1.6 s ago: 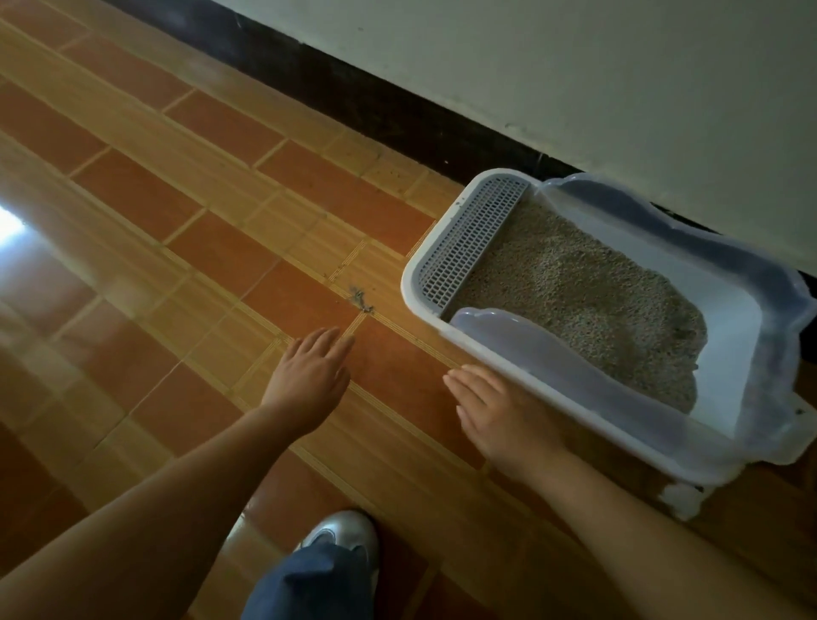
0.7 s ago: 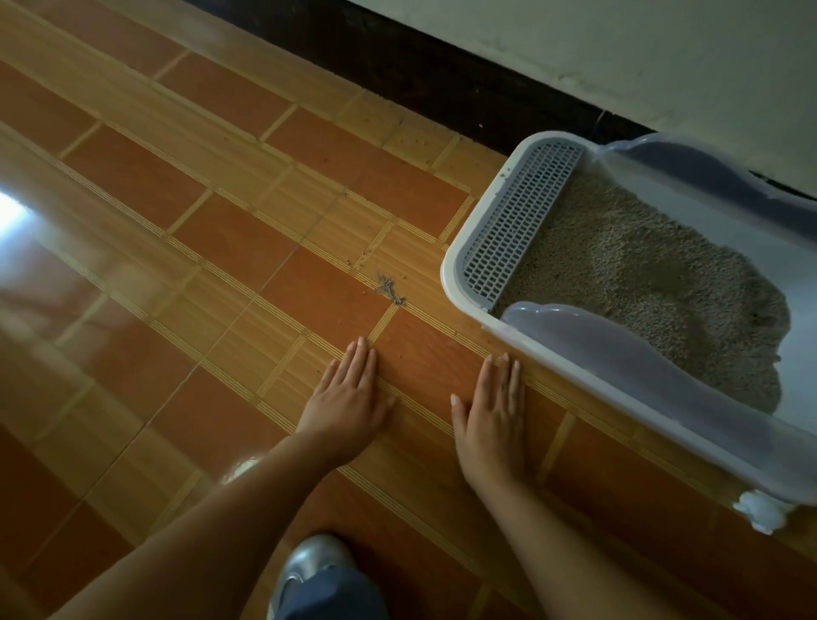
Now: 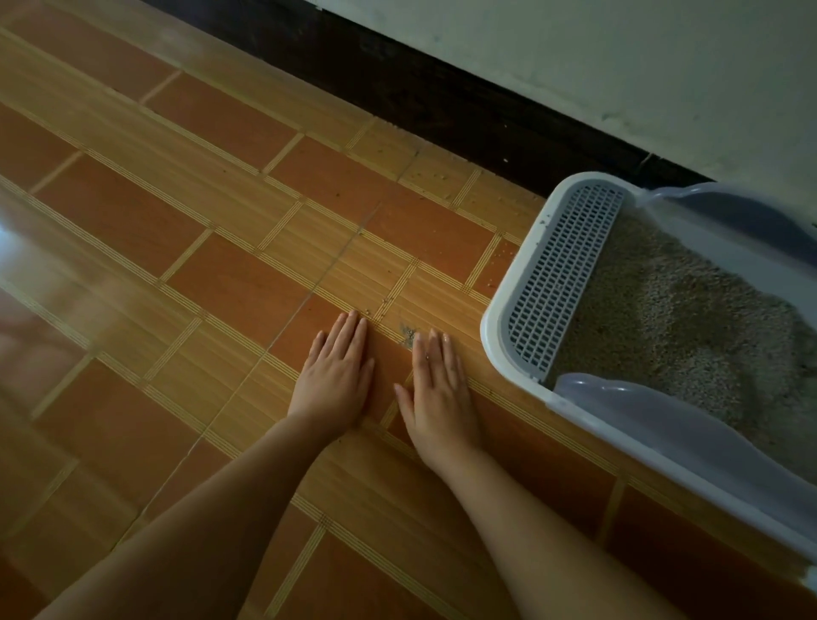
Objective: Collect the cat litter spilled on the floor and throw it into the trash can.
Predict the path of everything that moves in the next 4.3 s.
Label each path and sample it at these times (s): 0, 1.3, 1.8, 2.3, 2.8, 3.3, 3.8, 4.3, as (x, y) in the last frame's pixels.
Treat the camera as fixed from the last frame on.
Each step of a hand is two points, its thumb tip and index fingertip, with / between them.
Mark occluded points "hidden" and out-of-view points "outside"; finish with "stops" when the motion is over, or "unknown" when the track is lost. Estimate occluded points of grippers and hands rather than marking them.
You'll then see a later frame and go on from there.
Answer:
gray cat litter granules: (407, 335) (407, 335) (407, 335) (441, 344) (445, 339) (448, 335) (441, 344) hidden
left hand: (376, 352)/(362, 308) (499, 234)/(501, 199) (524, 265)/(546, 242) (465, 308)/(494, 282) (439, 353)/(454, 326) (448, 370)/(441, 325) (405, 312)/(394, 274) (448, 371)/(451, 331)

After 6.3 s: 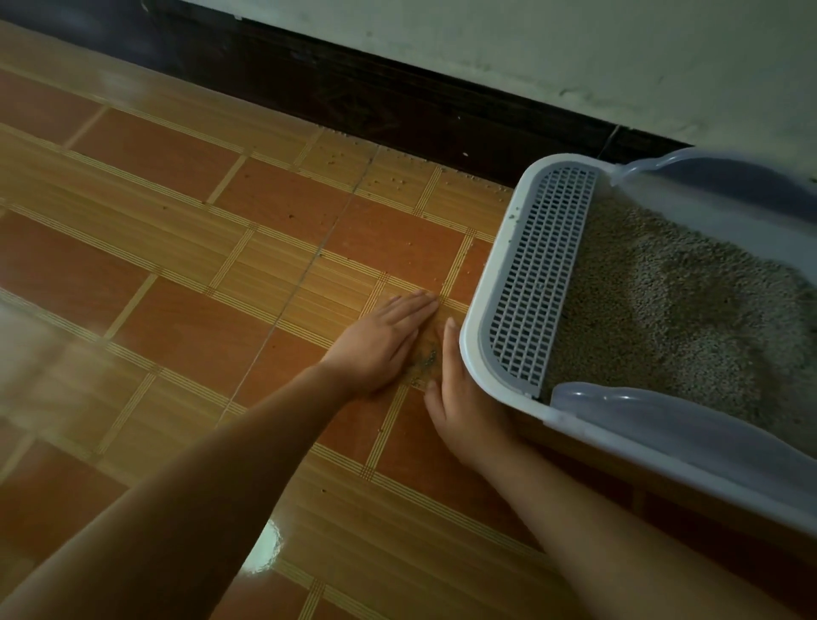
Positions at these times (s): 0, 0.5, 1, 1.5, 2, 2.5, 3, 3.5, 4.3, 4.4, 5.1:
gray cat litter granules: (425, 362) (428, 357) (406, 368) (406, 368) (406, 368) (406, 368) (399, 360) hidden hidden hidden hidden
left hand: (420, 324)/(436, 293) (406, 399)/(413, 356) (391, 419)/(378, 365) (339, 403)/(322, 356) (333, 399)/(316, 356) (331, 398)/(316, 357) (325, 387)/(312, 347) (319, 365)/(309, 336) (310, 361)/(351, 359) (312, 363)/(352, 357) (285, 361)/(318, 353)

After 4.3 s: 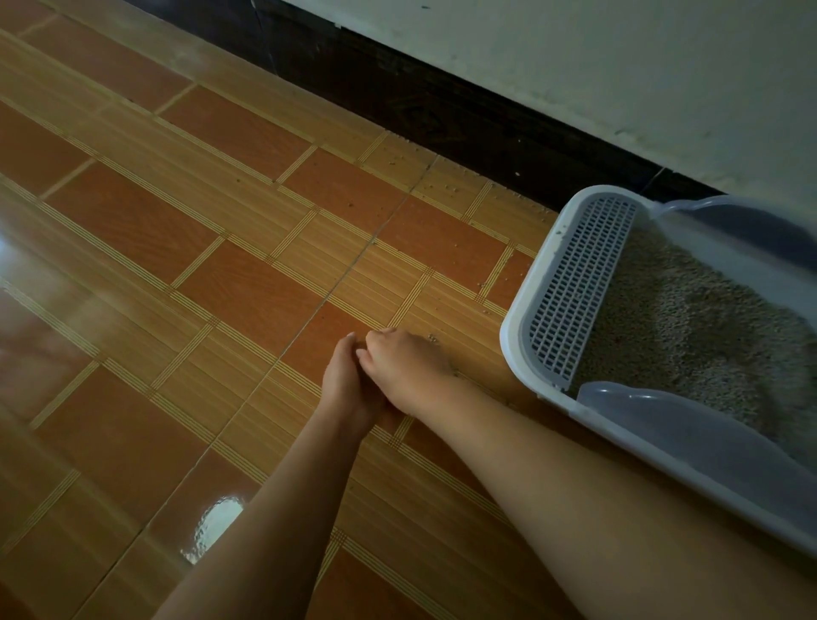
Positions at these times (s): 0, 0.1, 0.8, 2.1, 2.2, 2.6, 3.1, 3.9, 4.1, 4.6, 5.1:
gray cat litter granules: hidden hidden hidden (433, 351) (433, 350) (432, 348) (445, 367) stops
small clump of gray cat litter: hidden hidden hidden hidden hidden hidden hidden (333, 369) (336, 373) (378, 385) (382, 396)
left hand: (358, 333)/(397, 337) (360, 336)/(398, 335) (334, 331)/(366, 328) (336, 333)/(365, 330) (335, 333)/(365, 329) (336, 334)/(368, 327) (352, 339)/(389, 327) (332, 337)/(363, 324) (335, 341)/(367, 328) (381, 352)/(414, 343) (383, 362)/(418, 351)
right hand: (359, 336)/(373, 340) (361, 340)/(372, 340) (421, 333)/(429, 318) (438, 393)/(464, 387) (450, 395)/(467, 385) (451, 364)/(449, 343) (360, 359)/(361, 329) (426, 365)/(423, 325) (434, 386)/(428, 344) (489, 427)/(500, 375) (492, 456)/(517, 394)

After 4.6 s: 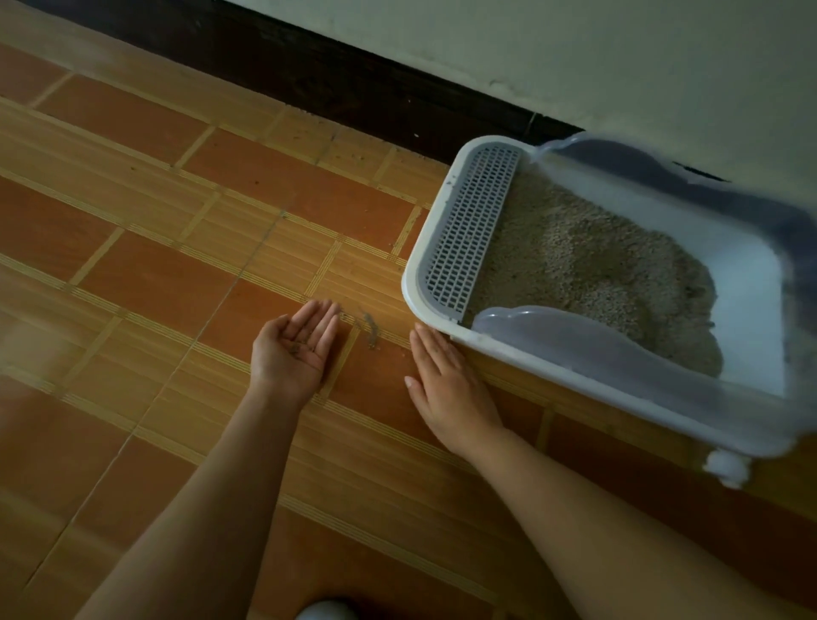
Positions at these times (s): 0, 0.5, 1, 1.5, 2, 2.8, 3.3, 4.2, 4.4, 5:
gray cat litter granules: (369, 329) (369, 329) (369, 329) (369, 329) (369, 329) (337, 309) (337, 296) stops
small clump of gray cat litter: (295, 349) (300, 358) (268, 343) (263, 332) (250, 308) (253, 317) (250, 331) (247, 314) (248, 317) (247, 328)
left hand: (295, 318)/(325, 303) (298, 327)/(329, 311) (265, 312)/(296, 296) (261, 301)/(291, 285) (252, 278)/(282, 264) (258, 288)/(287, 274) (252, 299)/(281, 282) (248, 284)/(276, 266) (250, 288)/(276, 271) (252, 297)/(278, 280)
right hand: (404, 370)/(411, 322) (409, 396)/(427, 337) (345, 359)/(377, 307) (318, 329)/(343, 277) (372, 252)/(407, 221) (347, 313)/(342, 287) (362, 348)/(392, 294) (348, 281)/(370, 243) (358, 288)/(384, 253) (353, 328)/(381, 300)

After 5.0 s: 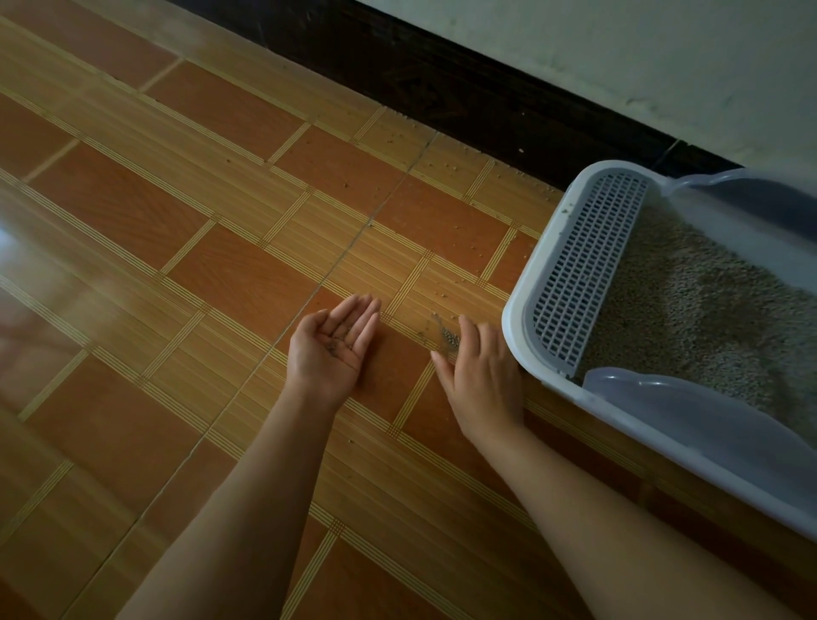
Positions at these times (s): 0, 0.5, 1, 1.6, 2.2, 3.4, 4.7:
gray cat litter granules: (448, 337) (439, 328) (436, 331) (436, 331) (436, 331) (445, 345) (429, 338)
left hand: (336, 311)/(370, 299) (335, 305)/(369, 292) (336, 304)/(370, 292) (339, 315)/(376, 301) (358, 320)/(389, 303) (333, 325)/(365, 307) (329, 315)/(358, 298)
right hand: (434, 356)/(467, 328) (436, 322)/(464, 318) (452, 337)/(466, 332) (453, 337)/(452, 322) (359, 324)/(358, 298) (443, 361)/(451, 317) (422, 341)/(453, 332)

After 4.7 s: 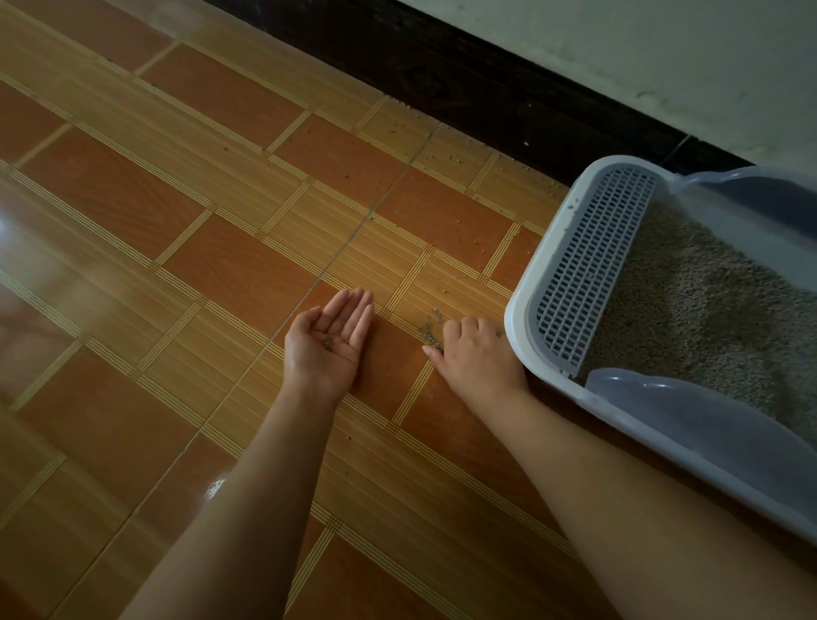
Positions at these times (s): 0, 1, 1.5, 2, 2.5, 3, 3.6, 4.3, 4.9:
small clump of gray cat litter: (328, 343) (338, 345) (336, 350) (334, 355) (332, 348) (334, 348) (364, 365) (397, 351) (368, 348)
left hand: (328, 310)/(357, 293) (338, 311)/(371, 294) (354, 318)/(386, 297) (332, 321)/(364, 304) (331, 315)/(362, 299) (335, 314)/(366, 298) (366, 329)/(399, 310) (394, 316)/(433, 298) (369, 307)/(403, 293)
right hand: (422, 338)/(454, 329) (396, 317)/(405, 313) (339, 325)/(350, 304) (433, 325)/(463, 339) (416, 324)/(443, 325) (429, 330)/(436, 311) (379, 327)/(390, 312) (437, 310)/(442, 310) (465, 367)/(465, 376)

